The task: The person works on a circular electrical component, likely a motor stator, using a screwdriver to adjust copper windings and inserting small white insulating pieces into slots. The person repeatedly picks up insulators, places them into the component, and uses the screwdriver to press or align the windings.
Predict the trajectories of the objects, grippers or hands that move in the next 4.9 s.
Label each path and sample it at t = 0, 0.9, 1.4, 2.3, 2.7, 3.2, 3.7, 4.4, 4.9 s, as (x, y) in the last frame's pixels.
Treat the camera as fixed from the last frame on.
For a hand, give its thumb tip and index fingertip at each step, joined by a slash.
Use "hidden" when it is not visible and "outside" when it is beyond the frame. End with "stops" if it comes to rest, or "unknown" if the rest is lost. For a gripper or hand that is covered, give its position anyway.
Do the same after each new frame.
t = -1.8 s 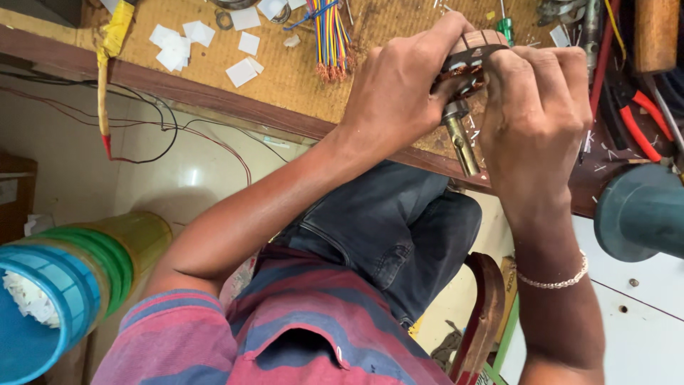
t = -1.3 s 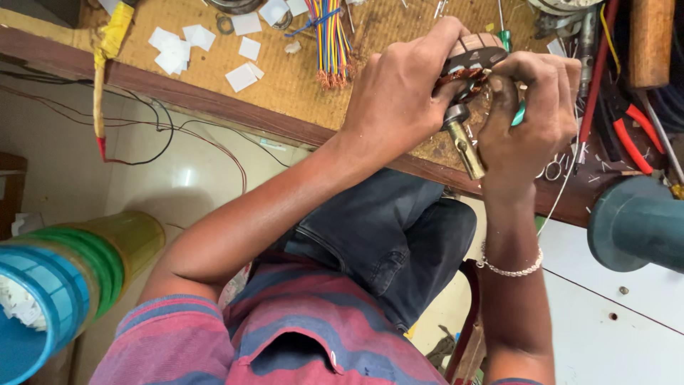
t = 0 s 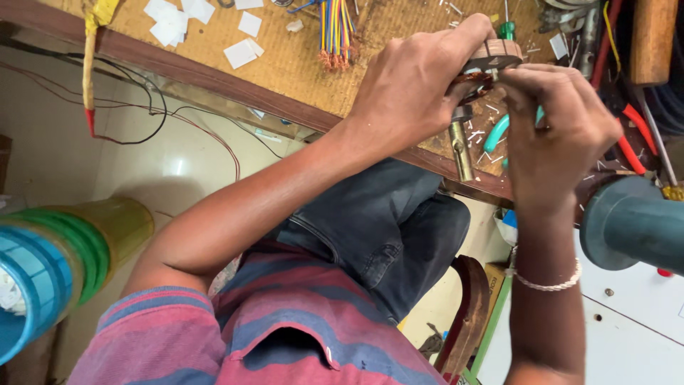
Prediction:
circular motor stator with copper windings: (481, 64) (435, 153) (435, 148) (443, 149) (445, 149) (468, 92) (469, 88) (489, 98) (483, 100)
green-handled screwdriver: (509, 30) (509, 30) (509, 30) (509, 30) (509, 30) (509, 30) (509, 30) (508, 50) (593, 189)
left hand: (473, 78)/(476, 41) (431, 188)/(452, 155) (421, 182)/(441, 159) (439, 177)/(450, 150) (446, 180)/(453, 150) (455, 128)/(475, 85) (457, 112)/(473, 83) (451, 117)/(498, 80) (458, 124)/(493, 82)
right hand: (515, 82)/(512, 74) (449, 160)/(466, 151) (448, 164)/(468, 151) (462, 154)/(482, 157) (464, 150)/(483, 153) (470, 105)/(499, 93) (472, 101)/(499, 87) (506, 78)/(531, 34) (620, 200)/(657, 180)

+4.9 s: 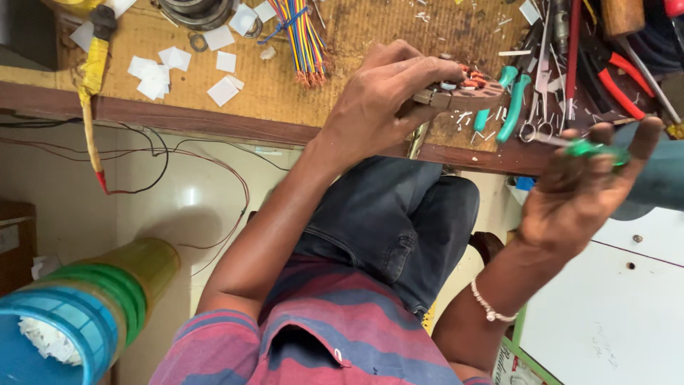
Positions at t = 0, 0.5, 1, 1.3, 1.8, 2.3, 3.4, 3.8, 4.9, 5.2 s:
circular motor stator with copper windings: (454, 86) (454, 88) (455, 86) (453, 87) (455, 87) (460, 88) (452, 73) (454, 68) (465, 74) (469, 75)
green-handled screwdriver: (590, 151) (549, 148) (530, 158) (517, 141) (495, 149) (509, 152) (560, 123) (554, 126) (574, 121) (545, 142)
left hand: (435, 113)/(458, 67) (441, 121)/(456, 68) (436, 119)/(455, 66) (439, 120)/(454, 66) (438, 108)/(464, 72) (446, 107)/(460, 78) (418, 113)/(461, 56) (431, 111)/(469, 67) (443, 108)/(478, 73) (457, 106)/(485, 73)
right hand: (621, 156)/(662, 126) (527, 133)/(609, 124) (510, 141)/(572, 151) (489, 133)/(538, 121) (464, 130)/(497, 127) (478, 138)/(507, 132) (518, 109)/(554, 114) (520, 113)/(555, 116) (539, 105)/(568, 114) (512, 124)/(549, 126)

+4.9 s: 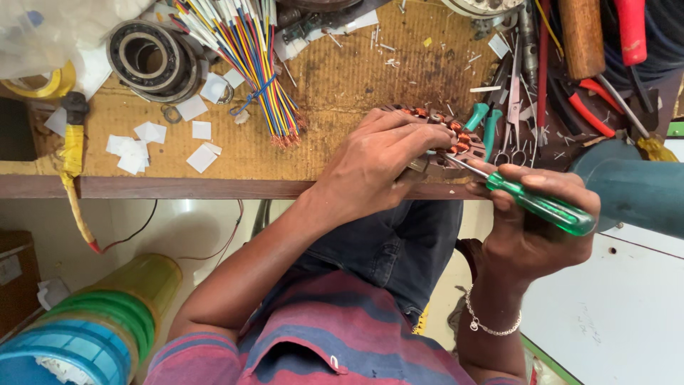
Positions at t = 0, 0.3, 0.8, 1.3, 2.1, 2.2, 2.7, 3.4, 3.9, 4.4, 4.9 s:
circular motor stator with copper windings: (433, 137) (438, 138) (435, 140) (442, 140) (422, 111) (421, 113) (432, 120) (436, 141) (432, 137) (429, 123) (424, 129)
green-handled screwdriver: (537, 203) (510, 222) (516, 188) (541, 223) (573, 200) (580, 199) (552, 157) (566, 196) (540, 176) (520, 199) (542, 166)
left hand: (415, 167)/(445, 140) (427, 166)/(453, 140) (418, 167)/(444, 141) (430, 167)/(448, 138) (413, 129)/(417, 90) (408, 133)/(413, 94) (423, 138)/(447, 85) (406, 153)/(462, 117) (411, 151)/(457, 112) (417, 141)/(434, 101) (415, 145)/(434, 102)
right hand: (503, 184)/(534, 186) (478, 201)/(515, 199) (475, 171)/(506, 173) (499, 195)/(542, 190) (552, 195)/(561, 182) (557, 194)/(567, 180) (527, 154)/(541, 144) (527, 174)/(557, 166) (500, 164)/(532, 144) (487, 184)/(537, 161) (502, 155)/(545, 135)

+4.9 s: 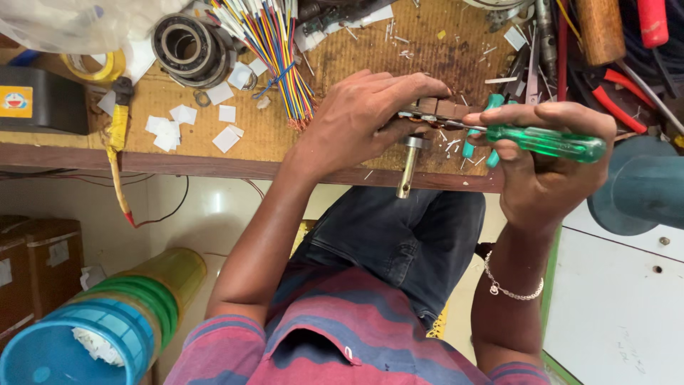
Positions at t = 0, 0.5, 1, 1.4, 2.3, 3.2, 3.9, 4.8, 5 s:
circular motor stator with copper windings: (430, 112) (428, 111) (435, 113) (418, 99) (422, 123) (424, 135) (421, 141) (425, 138) (426, 135)
green-handled screwdriver: (542, 141) (519, 133) (549, 155) (482, 67) (440, 90) stops
left hand: (422, 129)/(439, 86) (433, 133)/(444, 91) (428, 133)/(440, 93) (407, 123)/(420, 81) (409, 145)/(421, 109) (411, 149)/(442, 124) (394, 160)/(427, 102) (403, 145)/(423, 119) (416, 143)/(428, 110)
right hand: (504, 132)/(546, 112) (477, 128)/(517, 110) (492, 132)/(549, 106) (479, 90)/(509, 56) (437, 149)/(449, 141) (451, 152)/(438, 155) (463, 152)/(487, 140) (438, 156)/(434, 100) (436, 147)/(437, 95)

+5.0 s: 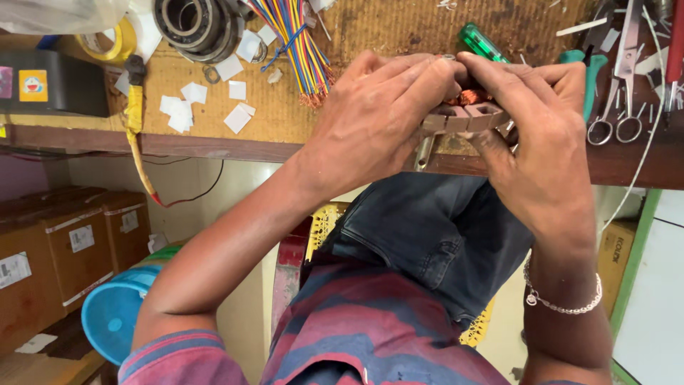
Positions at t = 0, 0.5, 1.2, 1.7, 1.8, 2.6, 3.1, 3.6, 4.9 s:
circular motor stator with copper windings: (454, 107) (455, 108) (436, 110) stops
steel scissors: (625, 62) (625, 62) (625, 62) (625, 62) (625, 62) (634, 110) (614, 209) (450, 235) (522, 222)
small white insulating paper square: (237, 90) (237, 90) (199, 97) (234, 138) (225, 142) (313, 140) (423, 207) (458, 212) (463, 187)
left hand: (442, 117)/(457, 74) (465, 134)/(479, 55) (264, 135)/(226, 104) (231, 152)/(221, 143) (227, 153)/(222, 153) (296, 150)/(295, 125) (413, 202)/(420, 196) (456, 207)/(457, 205) (452, 190)/(465, 161)
right hand: (467, 122)/(469, 54) (475, 118)/(479, 61) (651, 176)/(654, 172) (623, 173)/(617, 167) (633, 178)/(623, 170) (613, 155)/(626, 165) (527, 245)/(545, 210) (421, 305)/(412, 249) (479, 260)/(494, 221)

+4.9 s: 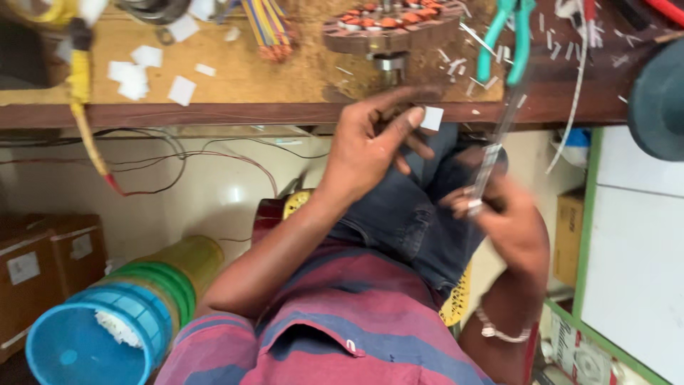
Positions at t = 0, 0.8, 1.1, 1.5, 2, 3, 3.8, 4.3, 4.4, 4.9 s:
steel scissors: (492, 158) (545, 49) stops
small white insulating paper square: (432, 118) (431, 144) (456, 147) (451, 155) (444, 149) (453, 158) (446, 165) (442, 170) (432, 170) (405, 169)
left hand: (421, 116)/(430, 92) (424, 136)/(426, 120) (447, 157)/(448, 141) (440, 161)/(447, 145) (435, 154)/(438, 144) (445, 161)/(447, 154) (458, 170)/(463, 154) (438, 176)/(438, 165) (428, 174)/(428, 164) (395, 172)/(397, 162)
right hand: (458, 202)/(467, 165) (438, 147)/(446, 137) (457, 144)/(465, 142) (458, 153)/(469, 153) (446, 147)/(458, 146) (451, 154)/(467, 153) (466, 151)/(478, 138) (440, 168)/(455, 163) (431, 170)/(446, 167) (410, 175)/(416, 160)

